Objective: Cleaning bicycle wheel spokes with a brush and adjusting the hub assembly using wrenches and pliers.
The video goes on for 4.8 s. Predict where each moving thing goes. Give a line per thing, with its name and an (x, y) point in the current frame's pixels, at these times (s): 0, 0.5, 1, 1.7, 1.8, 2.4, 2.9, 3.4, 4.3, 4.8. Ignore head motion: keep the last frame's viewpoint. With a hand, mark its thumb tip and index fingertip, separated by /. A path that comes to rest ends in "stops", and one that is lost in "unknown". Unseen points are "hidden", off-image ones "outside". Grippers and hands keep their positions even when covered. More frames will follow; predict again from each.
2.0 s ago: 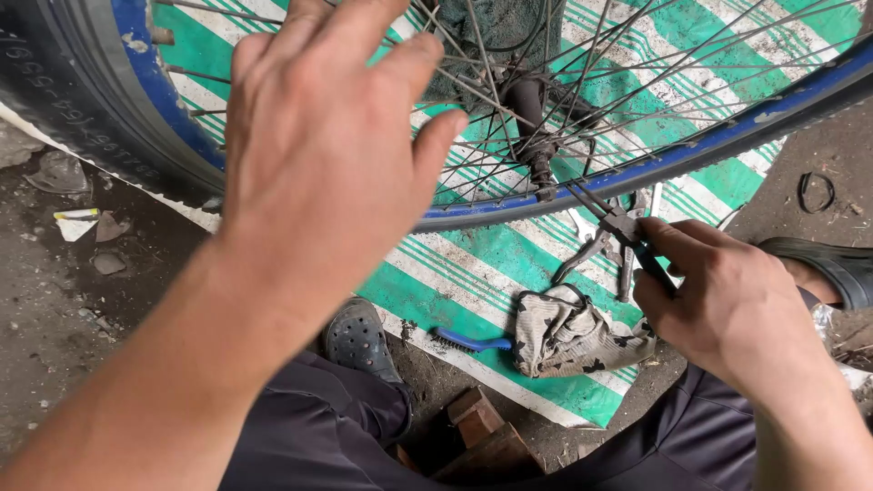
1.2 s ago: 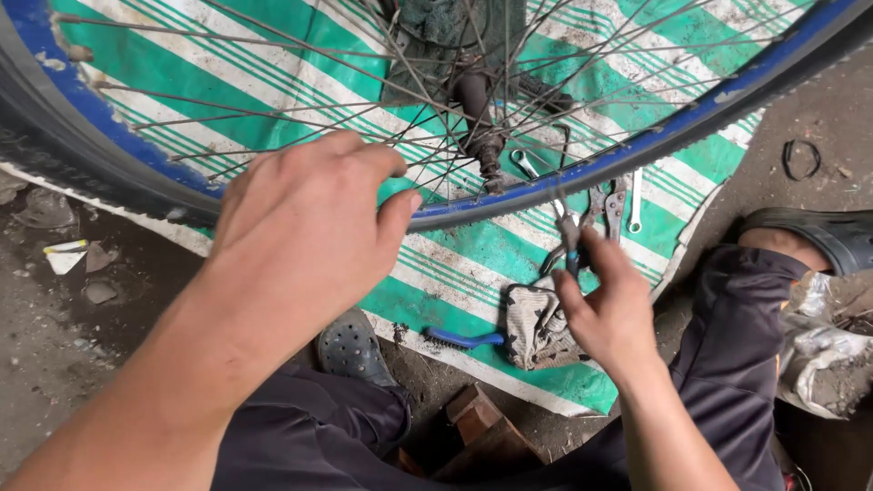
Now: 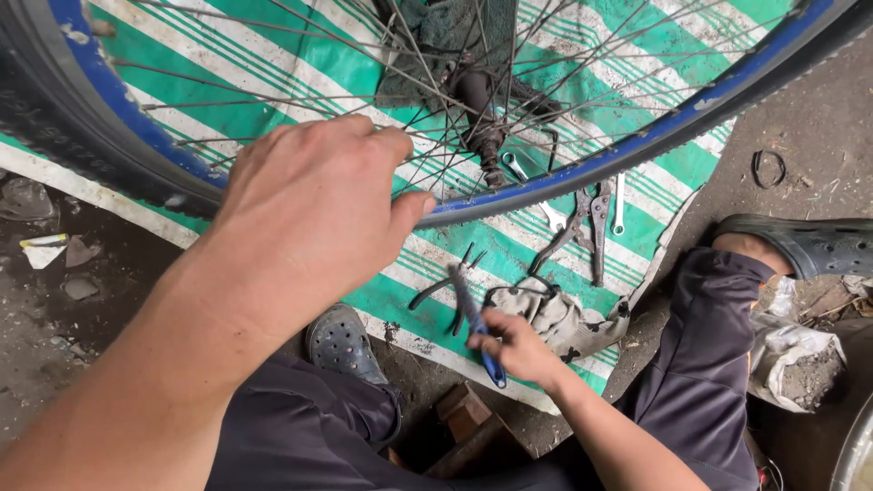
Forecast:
blue-handled cleaning brush: (476, 325) (581, 113) (560, 123) (578, 168) (525, 169) (586, 173) (545, 152) (536, 184) (593, 161) (533, 198)
left hand: (416, 195)/(391, 158) (357, 107)/(343, 36) (355, 114)/(348, 26) (356, 133)/(343, 32) (361, 131)/(347, 32) (368, 145)/(352, 45) (371, 147)/(358, 49) (368, 151)/(352, 49) stops
right hand: (474, 343)/(471, 343) (619, 148)/(615, 107) (590, 155)/(587, 124) (588, 204)/(596, 170) (549, 197)/(542, 170) (603, 203)/(607, 173) (574, 185)/(571, 157) (573, 209)/(560, 181) (598, 190)/(607, 157) (543, 225)/(554, 205)

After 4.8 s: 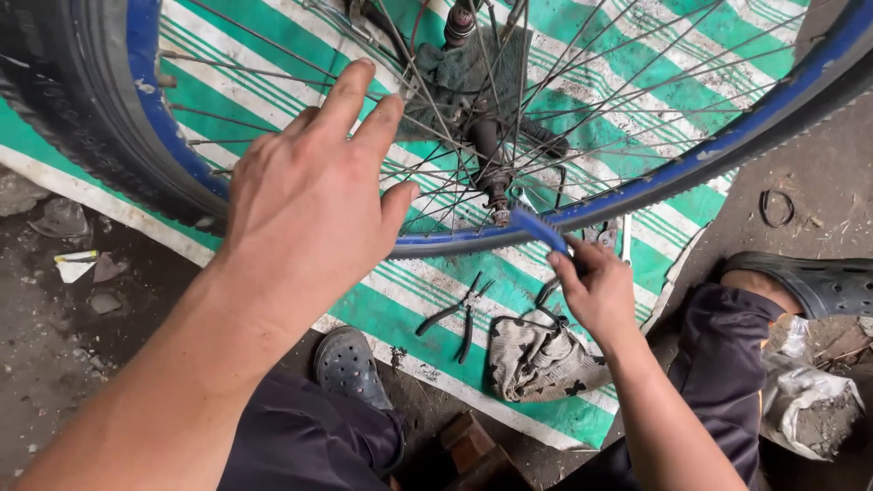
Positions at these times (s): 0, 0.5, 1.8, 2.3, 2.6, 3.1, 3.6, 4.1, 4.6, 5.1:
blue-handled cleaning brush: (543, 232) (545, 198) (559, 268) (516, 300) (526, 306) (492, 306) (518, 289) (752, 294) outside outside
bicycle wheel with blue rim: (484, 136) (484, 141) (488, 140) (488, 132) (487, 138) (488, 139) (466, 134) (454, 127) (384, 125) (378, 127)
left hand: (397, 187)/(389, 99) (515, 245)/(502, 284) (477, 317)/(434, 317) (410, 315)/(375, 289) (415, 295)/(398, 266) (411, 285)/(395, 255) (405, 289)/(382, 252) (383, 272)/(381, 235) (326, 261)/(336, 223) (322, 268)/(334, 226)
right hand: (552, 258)/(563, 239) (565, 217)/(561, 206) (565, 293)/(540, 265) (522, 323)/(500, 302) (535, 341)/(500, 318) (486, 342)/(483, 317) (516, 326)/(521, 306) (706, 334)/(736, 316) outside outside

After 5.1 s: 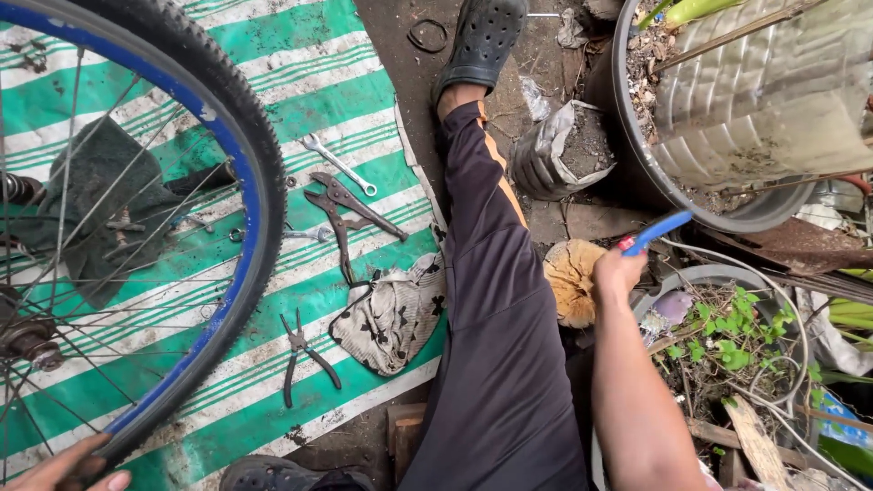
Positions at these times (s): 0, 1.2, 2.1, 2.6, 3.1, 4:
blue-handled cleaning brush: (655, 232) (666, 210) (68, 272) (135, 256) outside outside
bicycle wheel with blue rim: (16, 331) outside outside outside outside outside
left hand: (131, 473)/(102, 433) outside/(109, 446) (39, 460)/(36, 442) outside outside outside
right hand: (628, 242)/(632, 250) (625, 227)/(625, 232) (134, 276)/(131, 288) (170, 263)/(162, 263) outside outside/(60, 238)

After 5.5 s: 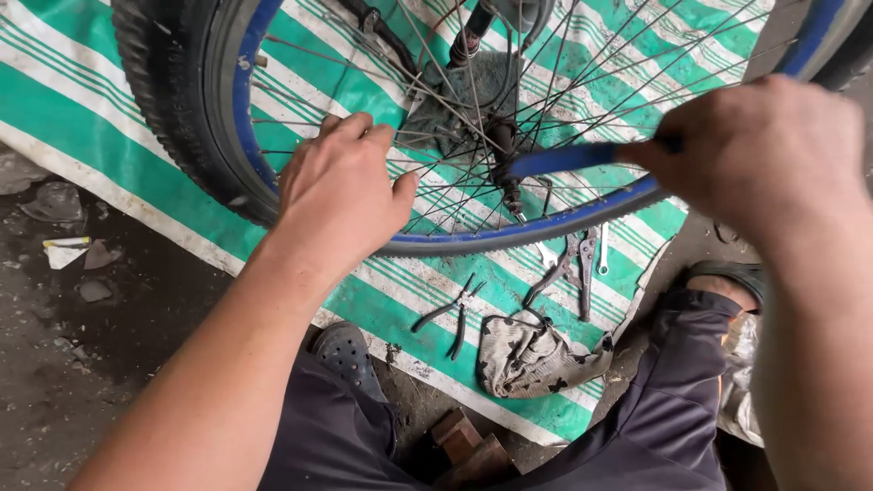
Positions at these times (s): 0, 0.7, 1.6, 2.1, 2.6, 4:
blue-handled cleaning brush: (580, 157) (632, 153) (515, 231) (546, 201) (521, 216) (567, 228)
left hand: (403, 173)/(381, 144) (400, 176)/(378, 136) (400, 187)/(376, 139) (405, 190)/(379, 141) (403, 199)/(379, 148) (412, 214)/(381, 161)
right hand: (635, 148)/(688, 152) (688, 154)/(725, 165) (522, 251)/(499, 267) (553, 225)/(529, 238) (525, 243)/(505, 262) (567, 257)/(553, 258)

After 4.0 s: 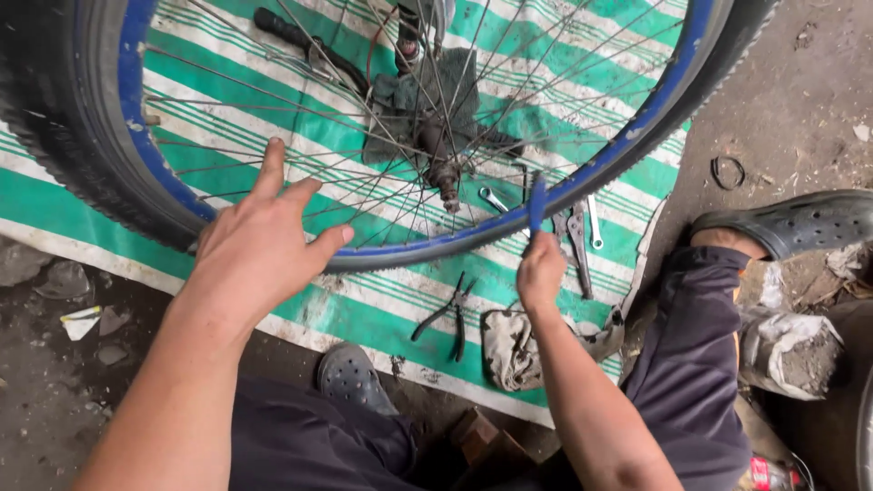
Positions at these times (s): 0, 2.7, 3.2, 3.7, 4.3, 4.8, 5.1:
blue-handled cleaning brush: (536, 211) (550, 235) (532, 275) (514, 279) (513, 277) (521, 256) (504, 178)
bicycle wheel with blue rim: (435, 142) (439, 140) (436, 151) (433, 160) (432, 170) (417, 156) (427, 147)
left hand: (342, 234)/(308, 188) (486, 76)/(461, 52) unknown
right hand: (542, 240)/(529, 244) (523, 263)/(522, 278) (510, 295)/(511, 308) (497, 304)/(495, 308) (498, 302)/(497, 307) (516, 285)/(508, 289) (502, 221)/(490, 225)

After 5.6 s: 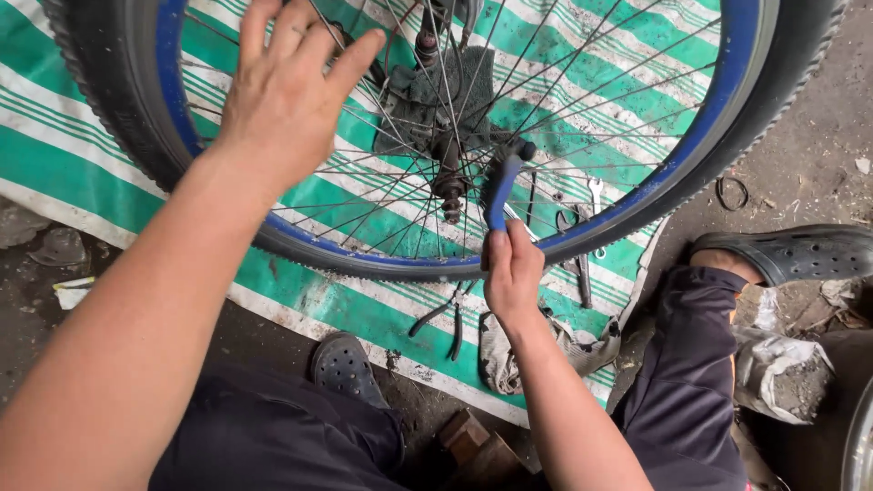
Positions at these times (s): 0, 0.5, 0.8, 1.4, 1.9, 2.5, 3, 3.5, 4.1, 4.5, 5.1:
blue-handled cleaning brush: (501, 195) (477, 221) (487, 224) (521, 220) (508, 200) (550, 175) (516, 210) (497, 249) (470, 252) (469, 273) (613, 230)
bicycle wheel with blue rim: (449, 161) (448, 170) (441, 162) (450, 163) (459, 166) (457, 162) (464, 164) (461, 162) (459, 160) (457, 166) (461, 178)
left hand: (325, 80)/(370, 31) (393, 231)/(392, 192) (374, 231)/(378, 211) (368, 227)/(369, 202) (324, 189)/(318, 142) (320, 201)/(311, 151) (321, 202)/(315, 149) (320, 201)/(311, 150) (322, 205)/(308, 154) (317, 191)/(305, 152) (316, 73)/(280, 7)
right hand: (496, 237)/(487, 244) (486, 253)/(486, 267) (484, 253)/(486, 269) (529, 252)/(545, 275) (559, 212)/(582, 218) (585, 191)/(622, 197) (555, 235)/(565, 246) (510, 277)/(511, 299) (469, 284)/(468, 306) (467, 298)/(465, 315) (600, 218)/(588, 216)

